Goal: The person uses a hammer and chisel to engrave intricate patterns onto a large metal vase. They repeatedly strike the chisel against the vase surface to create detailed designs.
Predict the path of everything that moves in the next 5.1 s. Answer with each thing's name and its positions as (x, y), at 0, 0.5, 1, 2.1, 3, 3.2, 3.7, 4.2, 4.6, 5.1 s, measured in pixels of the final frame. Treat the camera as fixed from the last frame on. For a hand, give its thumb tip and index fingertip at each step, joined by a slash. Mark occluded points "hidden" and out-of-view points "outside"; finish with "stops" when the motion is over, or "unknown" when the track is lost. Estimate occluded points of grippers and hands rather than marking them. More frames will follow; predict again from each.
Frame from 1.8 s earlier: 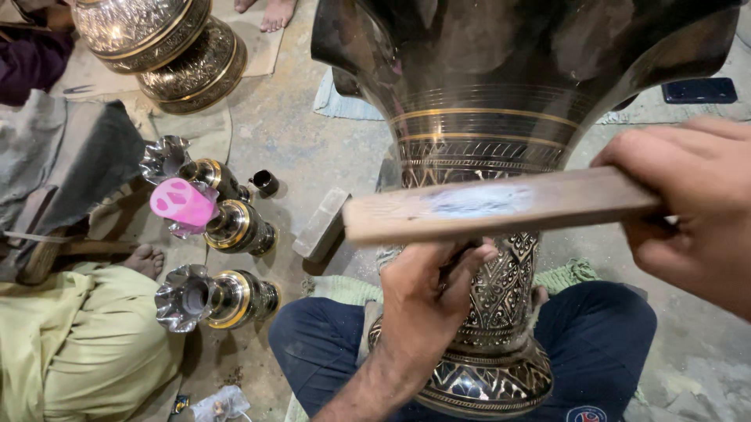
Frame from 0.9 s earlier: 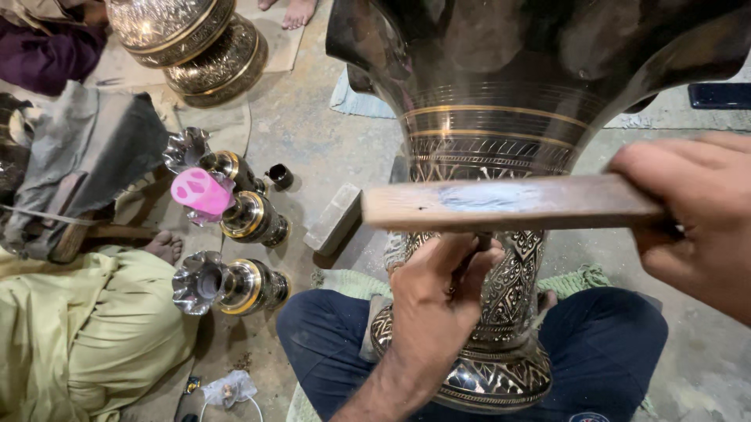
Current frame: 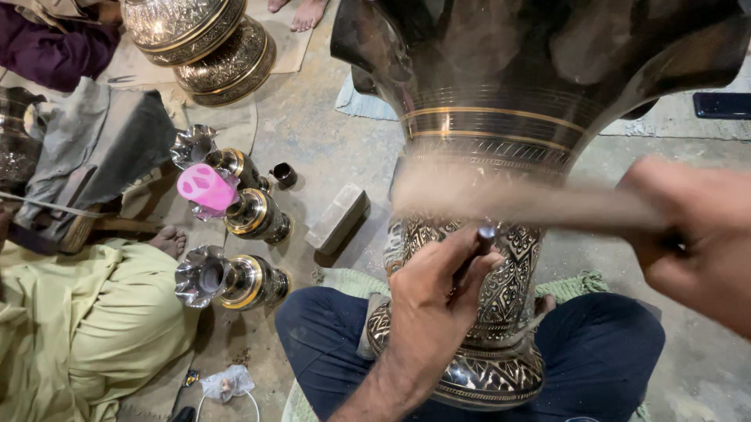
flat wooden mallet stick: (534, 199) (543, 227) (606, 201) hidden (576, 187) (581, 168) (561, 207) (560, 215) (549, 211) (565, 174)
small metal chisel: (480, 241) (453, 264) (428, 284) (440, 194) (452, 204) (452, 204) (445, 216) (443, 220) stops
left hand: (497, 259)/(489, 234) (494, 262)/(491, 247) (456, 305)/(447, 289) (435, 220)/(445, 178) (439, 227)/(448, 189) (438, 229)/(448, 194) (436, 230)/(447, 203) (435, 235)/(444, 209) (436, 238)/(447, 212) (428, 242)/(434, 214)
right hand: (632, 239)/(624, 214) (640, 248)/(624, 217) (658, 235)/(666, 206) (683, 302)/(696, 272) (654, 249)/(624, 181) (650, 248)/(615, 173) (678, 263)/(626, 182) (660, 253)/(628, 181) (643, 260)/(606, 181) (632, 253)/(596, 191)

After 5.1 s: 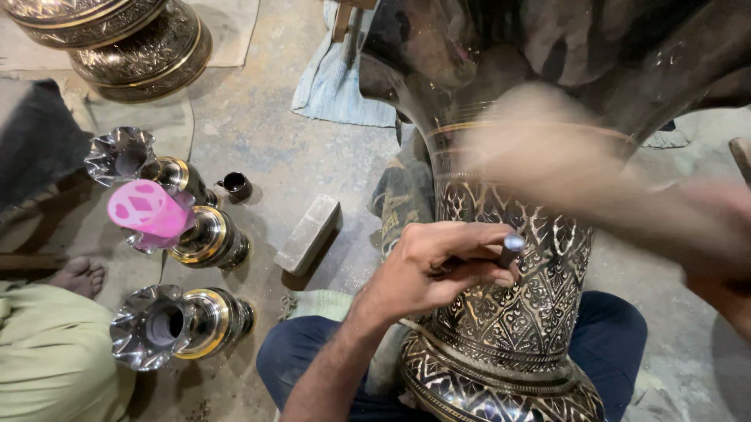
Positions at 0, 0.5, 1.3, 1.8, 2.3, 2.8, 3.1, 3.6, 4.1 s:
flat wooden mallet stick: (604, 193) (580, 222) (580, 215) (566, 245) (605, 163) (543, 118) (548, 153) (529, 108) (528, 156)
small metal chisel: (510, 250) (506, 257) (496, 260) (473, 233) (450, 205) (456, 206) (460, 215) (451, 209) (458, 214)
left hand: (496, 273)/(509, 244) (489, 277)/(504, 249) (487, 284)/(498, 253) (478, 279)/(487, 259) (474, 222)/(453, 185) (472, 224)/(456, 191) (471, 223)/(458, 199) (469, 223)/(454, 198) (474, 224)/(459, 201)
right hand: (674, 270)/(645, 212) (667, 261)/(641, 207) (639, 272)/(617, 220) (662, 248)/(643, 215) (676, 226)/(668, 176) (672, 149)/(630, 109) (674, 131)/(609, 102) (661, 128)/(628, 105) (666, 135)/(611, 113)

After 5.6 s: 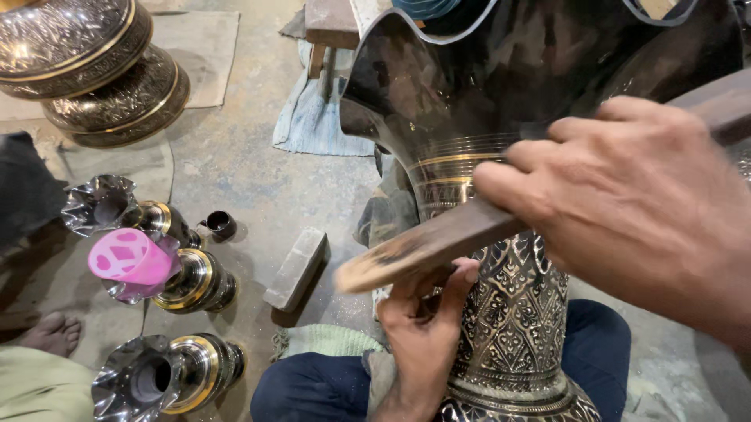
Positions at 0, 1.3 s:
flat wooden mallet stick: (499, 213) (419, 244)
right hand: (535, 203)/(502, 179) (513, 227)/(512, 206)

